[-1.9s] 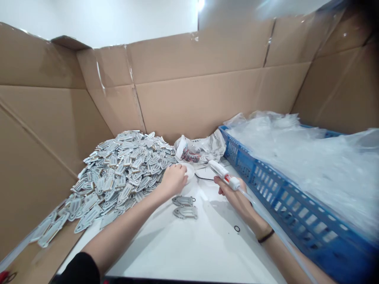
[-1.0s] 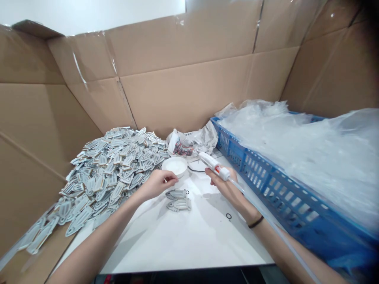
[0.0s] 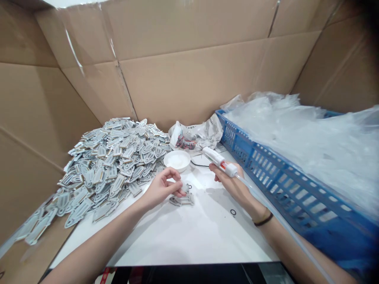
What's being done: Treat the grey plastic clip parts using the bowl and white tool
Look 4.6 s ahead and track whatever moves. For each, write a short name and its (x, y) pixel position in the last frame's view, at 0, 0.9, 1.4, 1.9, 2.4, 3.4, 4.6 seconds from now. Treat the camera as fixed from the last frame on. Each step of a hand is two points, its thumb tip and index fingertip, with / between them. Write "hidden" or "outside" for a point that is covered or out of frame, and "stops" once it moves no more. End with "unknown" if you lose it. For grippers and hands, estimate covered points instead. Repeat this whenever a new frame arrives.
white glue gun with red label: (220, 162) (218, 162) (217, 163) (217, 163) (217, 163) (204, 182) (208, 178)
grey plastic clip: (183, 189) (183, 189) (181, 188) (181, 188) (179, 188) (170, 179) (170, 172)
left hand: (185, 185)/(179, 180) (179, 182)/(180, 184) (181, 188)/(181, 184) (182, 190)/(183, 188) (182, 190)/(181, 191) (181, 179)/(177, 176) (178, 174)/(174, 178)
right hand: (210, 164)/(216, 174) (209, 165)/(216, 176) (209, 166)/(215, 175) (209, 166)/(213, 174) (208, 167)/(215, 176) (197, 184)/(206, 192) (199, 181)/(208, 189)

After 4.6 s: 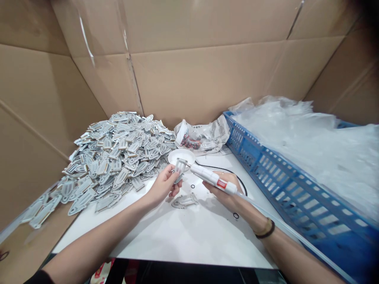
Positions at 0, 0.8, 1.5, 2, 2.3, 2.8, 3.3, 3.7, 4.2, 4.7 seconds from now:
white glue gun with red label: (213, 179) (216, 176) (206, 184) (208, 184) (208, 184) (211, 179) (216, 175) (216, 176) (219, 171) (220, 168)
grey plastic clip: (179, 170) (182, 182) (179, 176) (181, 177) (181, 178) (180, 177) (177, 186) (120, 192) hidden hidden
left hand: (184, 172)/(178, 176) (190, 183)/(180, 176) (183, 175)/(178, 172) (186, 176)/(180, 172) (186, 176)/(181, 171) (187, 177)/(183, 172) (177, 188)/(176, 170) (122, 196)/(125, 197) (127, 175)/(130, 176) (178, 163)/(180, 166)
right hand: (203, 181)/(213, 190) (205, 178)/(215, 189) (201, 187)/(211, 194) (205, 188)/(214, 194) (205, 187)/(215, 194) (205, 184)/(215, 192) (206, 179)/(214, 189) (206, 179)/(215, 189) (210, 174)/(217, 184) (211, 172)/(215, 179)

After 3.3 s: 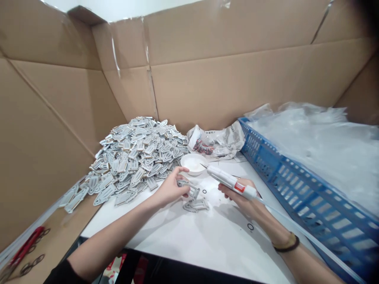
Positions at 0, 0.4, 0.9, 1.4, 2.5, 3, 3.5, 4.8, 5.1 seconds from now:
white glue gun with red label: (230, 181) (230, 182) (233, 177) (233, 175) (236, 173) (236, 173) (236, 174) (232, 174) (232, 175)
grey plastic clip: (189, 189) (138, 189) hidden hidden hidden hidden hidden hidden hidden
grey plastic clip: (195, 205) (195, 205) (195, 205) (195, 205) (195, 205) (195, 205) (195, 205) (198, 201) (197, 191)
left hand: (189, 190)/(189, 173) (139, 193)/(141, 194) (143, 174)/(146, 175) (190, 166)/(192, 169) (200, 203)/(202, 200) (199, 200)/(200, 202) (200, 200)/(198, 202) (205, 208)/(203, 200) (200, 195)/(197, 193)
right hand: (219, 185)/(227, 195) (219, 184)/(228, 195) (223, 180)/(230, 191) (225, 177)/(228, 186) (225, 175)/(228, 182) (226, 176)/(230, 185) (225, 176)/(228, 183) (225, 178)/(231, 188) (223, 179)/(229, 190)

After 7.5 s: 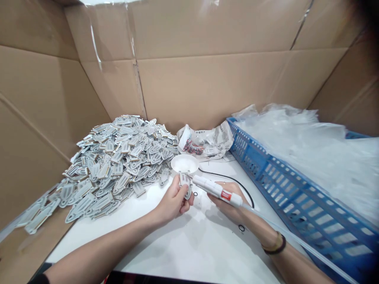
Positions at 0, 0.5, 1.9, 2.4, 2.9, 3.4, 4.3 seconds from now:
white glue gun with red label: (217, 191) (215, 190) (215, 193) (217, 193) (217, 192) (219, 190) (228, 176)
grey plastic clip: (185, 185) (185, 184) (185, 180) (185, 180) (185, 180) (185, 179) (186, 163)
left hand: (191, 183)/(189, 184) (191, 182)/(188, 183) (188, 177)/(180, 179) (189, 178)/(181, 180) (189, 177)/(180, 179) (189, 177)/(184, 179) (188, 164)/(185, 168)
right hand: (208, 193)/(219, 200) (207, 192)/(220, 202) (206, 193)/(218, 204) (208, 194)/(219, 201) (209, 196)/(218, 202) (206, 192)/(217, 201) (216, 177)/(222, 190)

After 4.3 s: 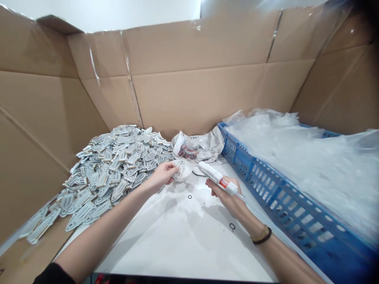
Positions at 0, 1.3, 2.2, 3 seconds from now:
white glue gun with red label: (217, 178) (226, 171) (234, 166) (225, 170)
grey plastic clip: (179, 169) (147, 131) hidden hidden
small clear plastic bag: hidden hidden (209, 155) (182, 198)
left hand: (181, 169)/(178, 173) (145, 137)/(143, 138) (208, 154)/(205, 155) (191, 183)/(189, 183)
right hand: (206, 180)/(213, 191) (216, 171)/(218, 181) (227, 164)/(226, 177) (216, 170)/(220, 183)

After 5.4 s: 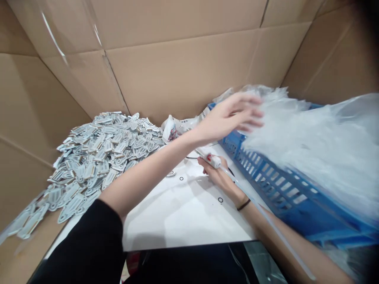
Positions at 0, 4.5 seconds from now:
left hand: (244, 108)/(248, 130) (167, 174)/(171, 175)

